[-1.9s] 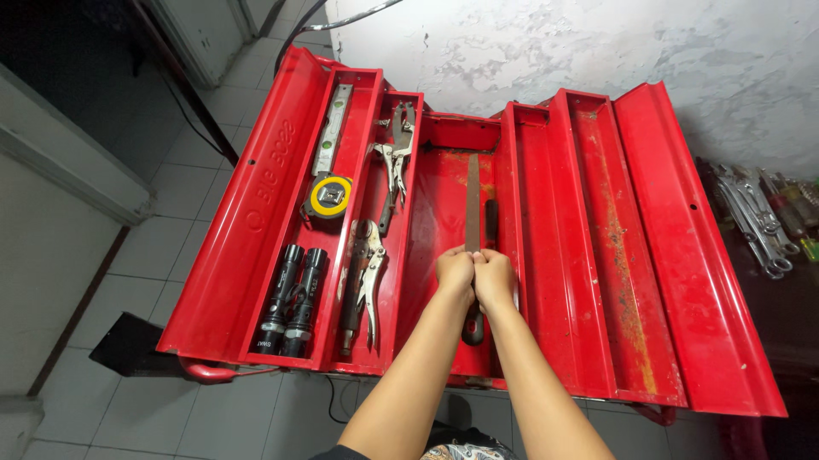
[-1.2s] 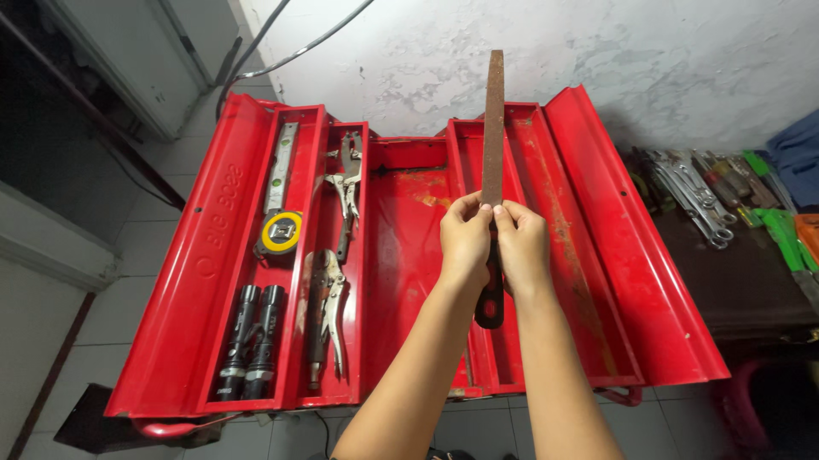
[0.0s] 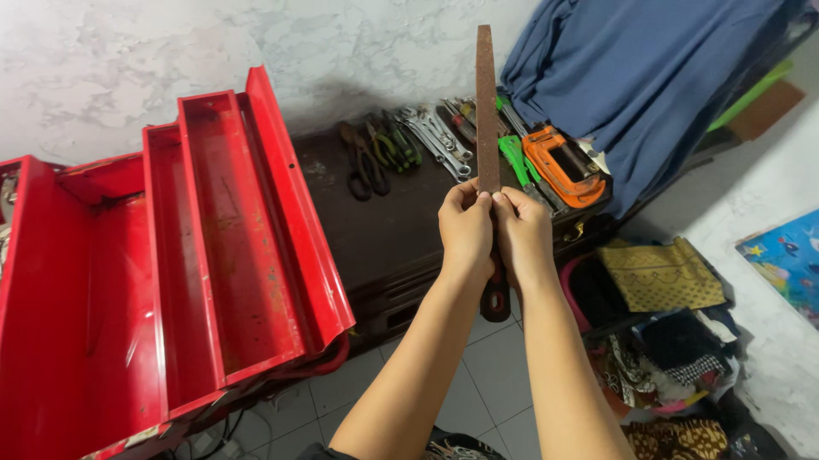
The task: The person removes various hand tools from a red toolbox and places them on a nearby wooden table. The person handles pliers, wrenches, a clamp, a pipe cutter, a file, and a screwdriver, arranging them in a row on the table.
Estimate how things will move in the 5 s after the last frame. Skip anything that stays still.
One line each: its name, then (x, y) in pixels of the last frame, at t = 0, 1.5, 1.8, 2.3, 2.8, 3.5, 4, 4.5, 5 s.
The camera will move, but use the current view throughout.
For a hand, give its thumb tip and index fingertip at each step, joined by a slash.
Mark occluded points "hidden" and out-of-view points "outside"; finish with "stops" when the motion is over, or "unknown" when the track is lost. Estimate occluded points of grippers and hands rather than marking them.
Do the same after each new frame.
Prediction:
flat rusty file with black and red handle: (489, 179) (506, 197) (499, 201) (502, 206) stops
left hand: (484, 190)/(484, 181) (515, 178)/(511, 176) (511, 178)/(506, 178) (515, 180)/(508, 181) (518, 179)/(513, 180) (494, 139)/(484, 143) (453, 154)/(438, 155) (345, 336)/(321, 329) outside
right hand: (496, 194)/(482, 201) (522, 171)/(518, 177) (516, 177)/(516, 186) (517, 181)/(518, 178) (520, 178)/(520, 177) (531, 117)/(530, 113) (494, 113)/(484, 110) (366, 297)/(347, 288) outside

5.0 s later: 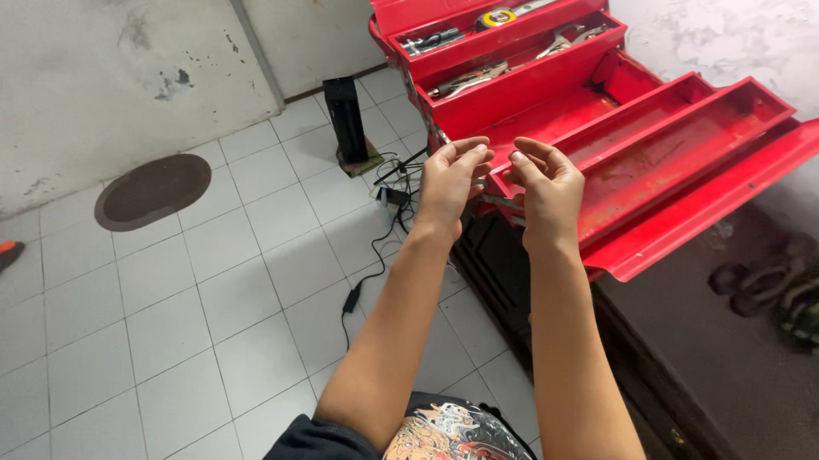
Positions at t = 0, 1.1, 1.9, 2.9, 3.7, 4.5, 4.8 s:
thin round file with black and red handle: hidden (545, 168) (545, 168) (540, 166) (549, 130) (564, 95) (577, 82)
left hand: (481, 148)/(486, 143) (500, 85)/(505, 84) (527, 144)/(522, 152) (515, 161)/(520, 163) (518, 156)/(521, 165) (535, 97)/(546, 102) (551, 81)/(557, 93)
right hand: (516, 155)/(519, 142) (519, 88)/(519, 88) (541, 146)/(544, 149) (537, 168)/(535, 172) (539, 124)/(540, 130) (560, 92)/(557, 97) (571, 78)/(570, 82)

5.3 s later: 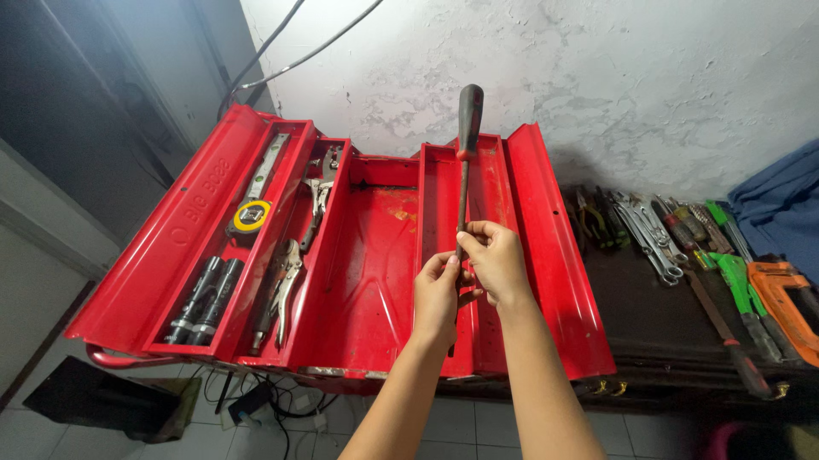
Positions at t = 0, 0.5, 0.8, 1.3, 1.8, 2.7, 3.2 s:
thin round file with black and red handle: (461, 227) (564, 245) (646, 260) (791, 253) outside (729, 252) (713, 262)
left hand: (454, 255)/(467, 257) (558, 282)/(572, 285) (641, 293)/(657, 297) (780, 284)/(796, 292) outside (753, 268)/(748, 270) (738, 279)/(733, 279)
right hand: (462, 234)/(460, 232) (570, 257)/(566, 252) (657, 271)/(651, 268) (802, 266)/(796, 263) outside (734, 258)/(733, 258) (719, 268)/(718, 268)

